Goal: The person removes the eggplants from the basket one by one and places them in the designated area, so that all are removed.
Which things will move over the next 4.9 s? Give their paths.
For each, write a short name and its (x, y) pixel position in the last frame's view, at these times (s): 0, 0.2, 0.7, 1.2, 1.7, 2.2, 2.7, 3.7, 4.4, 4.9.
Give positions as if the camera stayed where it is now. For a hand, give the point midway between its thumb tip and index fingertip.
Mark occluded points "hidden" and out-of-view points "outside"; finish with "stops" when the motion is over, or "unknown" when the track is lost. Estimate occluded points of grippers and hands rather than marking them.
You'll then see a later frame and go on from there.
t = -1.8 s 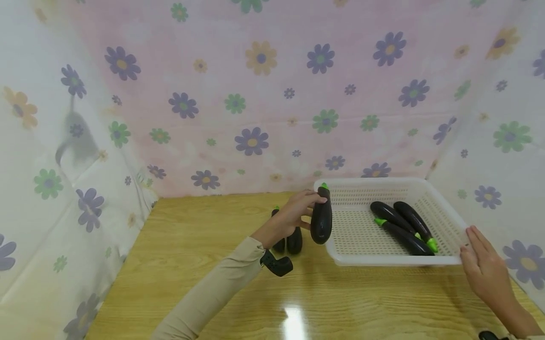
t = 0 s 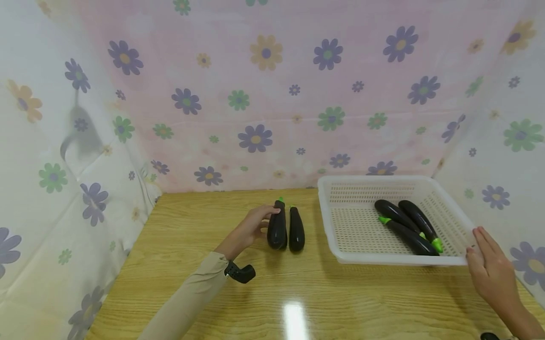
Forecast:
dark purple eggplant with green stem: (277, 226) (275, 227) (267, 227) (264, 228) (262, 228) (260, 229) (263, 230) stops
left hand: (284, 209) (282, 211) (273, 211) (269, 214) (268, 214) (267, 214) (269, 215) (274, 207) (313, 200) (345, 199)

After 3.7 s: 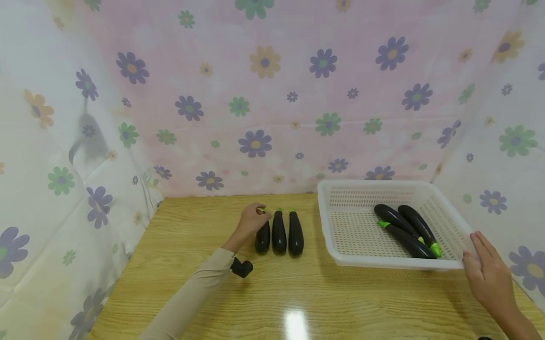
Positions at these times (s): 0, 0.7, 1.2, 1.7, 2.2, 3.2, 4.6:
left hand: (274, 211) (312, 203) (342, 202) (362, 206) (368, 209) (395, 216) (408, 230)

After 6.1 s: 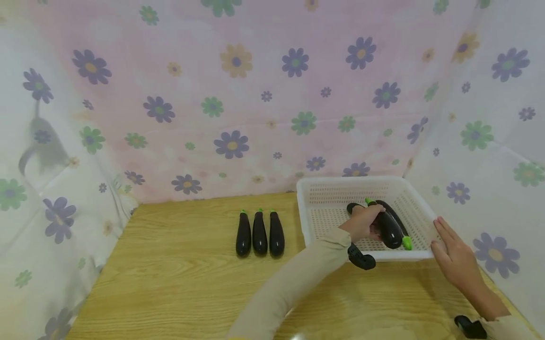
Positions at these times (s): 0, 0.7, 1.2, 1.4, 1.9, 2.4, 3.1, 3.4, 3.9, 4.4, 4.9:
dark purple eggplant with green stem: (387, 227) (376, 224) (366, 226) (363, 228) (352, 228) (336, 226) (309, 219) (299, 220) (289, 221) (277, 220) (264, 223)
left hand: (389, 211) (384, 208) (376, 211) (372, 211) (363, 211) (347, 209) (319, 201) (311, 201) (298, 203) (286, 203) (273, 206)

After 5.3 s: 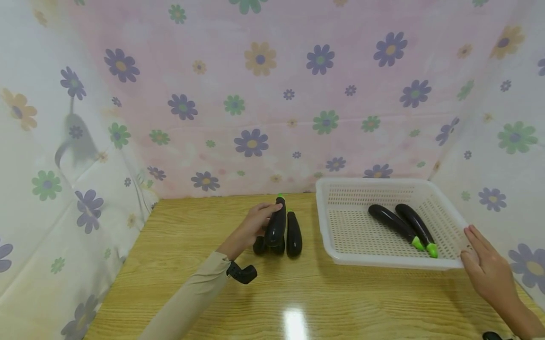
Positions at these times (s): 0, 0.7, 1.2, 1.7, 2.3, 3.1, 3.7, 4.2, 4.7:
dark purple eggplant with green stem: (275, 225) (262, 228) (252, 230) (246, 231) (244, 234) (244, 235) (240, 235) stops
left hand: (284, 205) (270, 211) (260, 213) (251, 215) (251, 218) (251, 220) (246, 219) (259, 207) (277, 199)

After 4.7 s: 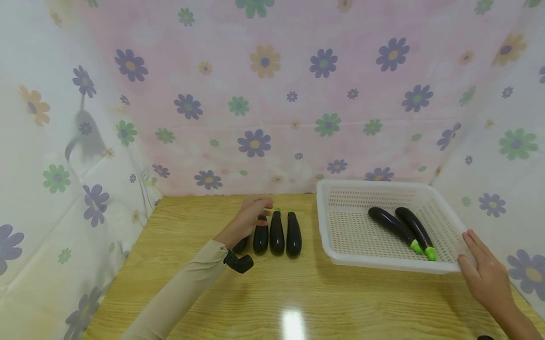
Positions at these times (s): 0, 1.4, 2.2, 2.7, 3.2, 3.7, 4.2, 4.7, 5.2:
dark purple eggplant with green stem: (393, 226) (393, 226) (393, 226) (391, 228) (394, 229) (400, 228) (406, 227) (405, 223) (401, 216)
left hand: (278, 198) (346, 194) (376, 205) (380, 209) (385, 216) (397, 216) (410, 219) (412, 216) (406, 208)

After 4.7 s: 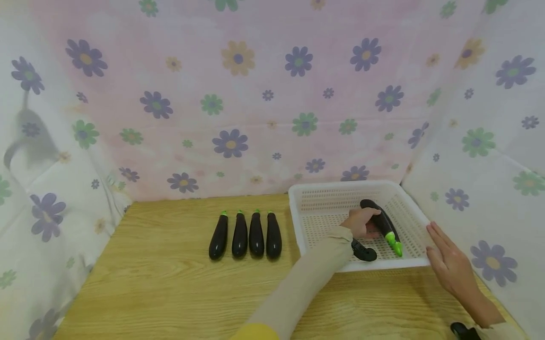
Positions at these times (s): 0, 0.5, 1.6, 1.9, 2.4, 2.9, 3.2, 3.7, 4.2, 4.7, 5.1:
dark purple eggplant with green stem: (380, 220) (377, 213) (355, 205) (347, 208) (331, 210) (310, 210) (299, 211) (284, 212) (270, 216) (256, 219) (246, 221)
left hand: (387, 213) (381, 206) (361, 196) (354, 200) (337, 200) (316, 200) (304, 200) (291, 203) (275, 205) (259, 206) (250, 208)

